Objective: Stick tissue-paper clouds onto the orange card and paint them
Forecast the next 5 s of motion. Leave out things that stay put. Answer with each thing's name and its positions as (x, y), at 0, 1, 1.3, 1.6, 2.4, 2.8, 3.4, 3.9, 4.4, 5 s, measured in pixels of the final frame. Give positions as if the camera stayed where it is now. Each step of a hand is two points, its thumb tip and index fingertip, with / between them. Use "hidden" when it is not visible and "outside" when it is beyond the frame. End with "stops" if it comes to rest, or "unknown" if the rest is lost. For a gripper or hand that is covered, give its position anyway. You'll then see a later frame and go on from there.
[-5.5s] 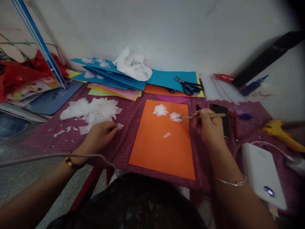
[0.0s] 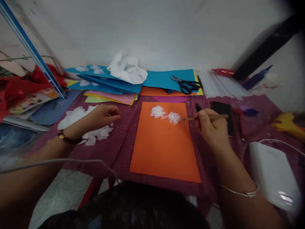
wooden stick brush: (205, 118) (205, 118) (204, 115) (192, 116) (197, 112) (195, 112) (200, 112) (197, 114) (203, 114) (203, 115)
small white tissue piece: hidden (126, 108) (157, 116) (182, 120) (176, 113) (177, 119) (178, 118) hidden hidden hidden
left hand: (120, 118)/(118, 119) (121, 108)/(120, 114) (159, 118)/(155, 125) (181, 122)/(174, 128) (180, 111)/(172, 110) (180, 117)/(174, 118) (179, 116)/(175, 119) (169, 105)/(169, 108) unknown
right hand: (200, 111)/(196, 121) (201, 110)/(196, 120) (202, 110)/(194, 117) (185, 120)/(189, 120) (192, 112)/(190, 116) (192, 110)/(187, 113) (197, 110)/(192, 114) (193, 111)/(189, 113) (204, 108)/(199, 112) (197, 112)/(193, 116)

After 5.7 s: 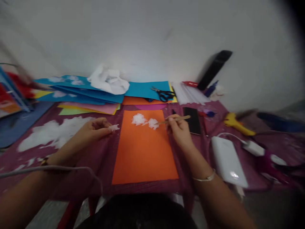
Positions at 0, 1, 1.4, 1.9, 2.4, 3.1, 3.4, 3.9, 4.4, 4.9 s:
wooden stick brush: (173, 120) (171, 120) (168, 123) (158, 129) (173, 123) (171, 123) (177, 118) (179, 110) (175, 111) (177, 113)
small white tissue piece: (114, 128) (155, 121) (155, 123) hidden hidden hidden hidden hidden hidden hidden
small white tissue piece: hidden (99, 137) (99, 137) (99, 137) (99, 137) (95, 138) (126, 115) (155, 116) (157, 115) (158, 122)
left hand: (118, 129)/(110, 131) (150, 127)/(152, 128) (152, 125)/(153, 126) (149, 125)/(150, 123) (85, 127)/(86, 137) (90, 140)/(88, 143) (129, 116)/(124, 116) (155, 112)/(153, 115) (157, 110)/(154, 113) (157, 118)/(155, 121)
right hand: (170, 118)/(168, 122) (167, 117)/(164, 121) (164, 120)/(161, 125) (158, 133)/(154, 135) (169, 119)/(167, 124) (167, 120)/(164, 124) (174, 113)/(171, 117) (177, 107)/(172, 111) (173, 109)/(168, 112) (175, 110)/(170, 113)

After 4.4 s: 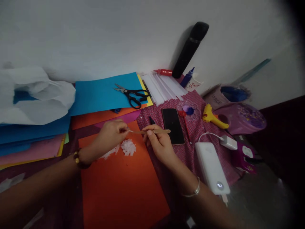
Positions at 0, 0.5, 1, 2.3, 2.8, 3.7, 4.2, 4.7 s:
wooden stick brush: (151, 132) (153, 132) (150, 134) (155, 134) (155, 134) (137, 144) (129, 151) (130, 148)
small white tissue piece: (130, 132) (134, 139) (131, 140) hidden hidden hidden hidden hidden
small white tissue piece: hidden hidden hidden hidden outside (117, 162) (123, 160) (124, 159)
left hand: (128, 129)/(125, 135) (130, 138)/(129, 142) (126, 137)/(128, 141) outside/(7, 204) outside (117, 169)/(111, 162) (117, 166)/(115, 160) (125, 165)/(124, 167)
right hand: (148, 131)/(142, 134) (150, 130)/(145, 134) (147, 131)/(143, 136) (152, 130)/(149, 134) (153, 130)/(150, 135) (143, 151)/(137, 148) (125, 169)/(128, 162) (129, 164)/(133, 159)

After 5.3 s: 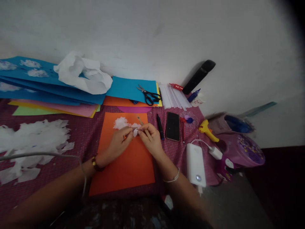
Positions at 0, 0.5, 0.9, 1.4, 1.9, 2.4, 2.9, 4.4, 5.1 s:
wooden stick brush: (142, 123) (144, 123) (151, 123) (158, 125) (152, 125) (154, 124) (152, 126) (155, 125) (158, 124)
small white tissue piece: (136, 130) (136, 129) (135, 143) (133, 120) (130, 131) (137, 129) (138, 132) hidden hidden
small white tissue square: hidden hidden (130, 156) (130, 156) (130, 156) (130, 156) (130, 156) (132, 157) (142, 131)
left hand: (134, 133)/(134, 139) (133, 131)/(131, 132) (135, 143)/(132, 142) (135, 119)/(131, 119) (132, 131)/(128, 132) (135, 129)/(133, 132) (138, 129)/(135, 132) (131, 154)/(128, 155) (139, 129)/(136, 132)
right hand: (139, 132)/(140, 132) (140, 131)/(142, 130) (147, 128)/(149, 127) (159, 119)/(151, 125) (152, 120)/(148, 125) (156, 118)/(151, 123) (153, 120)/(149, 125) (156, 119)/(152, 125) (159, 117)/(155, 122)

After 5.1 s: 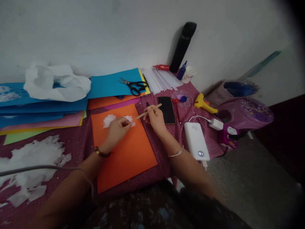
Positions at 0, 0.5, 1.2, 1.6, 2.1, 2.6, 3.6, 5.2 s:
wooden stick brush: (148, 113) (143, 116) (144, 114) (145, 115) (140, 118) (140, 118) (140, 117) (140, 114)
small white tissue square: (132, 125) (128, 122) (125, 124) (128, 127) (126, 128) (124, 128) (127, 125) hidden
left hand: (130, 124)/(129, 127) (125, 119)/(125, 121) (121, 122)/(121, 125) (124, 127)/(123, 128) (124, 127)/(123, 128) (123, 130)/(120, 132) (124, 124)/(124, 126) (88, 118)/(95, 123)
right hand: (146, 106)/(144, 112) (142, 110)/(141, 115) (144, 109)/(142, 114) (144, 109)/(142, 115) (137, 115)/(136, 121) (138, 113)/(137, 119) (139, 113)/(137, 119) (142, 114)/(137, 115)

